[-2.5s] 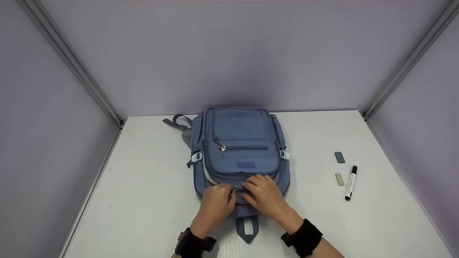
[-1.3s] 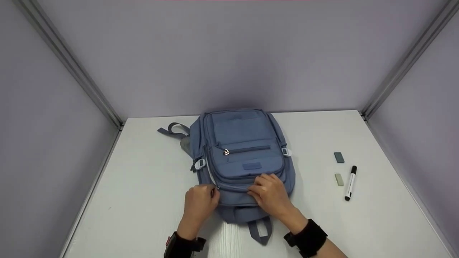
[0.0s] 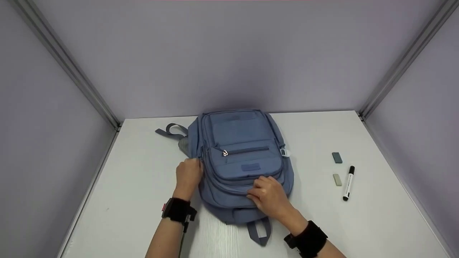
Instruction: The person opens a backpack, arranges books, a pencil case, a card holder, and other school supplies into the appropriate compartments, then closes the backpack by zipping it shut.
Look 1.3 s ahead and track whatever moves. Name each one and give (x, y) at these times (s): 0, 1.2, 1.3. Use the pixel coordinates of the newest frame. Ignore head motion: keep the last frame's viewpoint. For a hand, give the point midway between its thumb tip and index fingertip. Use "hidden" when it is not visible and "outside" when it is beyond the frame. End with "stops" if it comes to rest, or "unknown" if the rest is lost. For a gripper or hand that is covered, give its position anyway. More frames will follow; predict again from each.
left hand: (196, 164) (196, 153) (197, 150)

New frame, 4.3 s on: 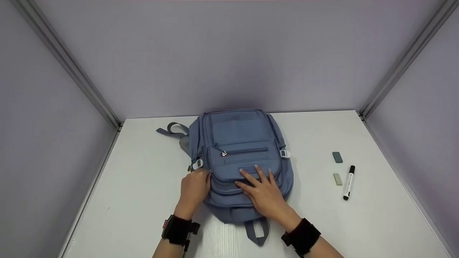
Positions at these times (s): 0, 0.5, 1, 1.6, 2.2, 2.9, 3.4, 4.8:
left hand: (208, 175) (216, 188) (225, 189) (224, 189) (221, 179) (221, 181) (220, 181) (240, 182)
right hand: (238, 188) (238, 188) (238, 190) (228, 190) (229, 187) (242, 190) (256, 188) (269, 186)

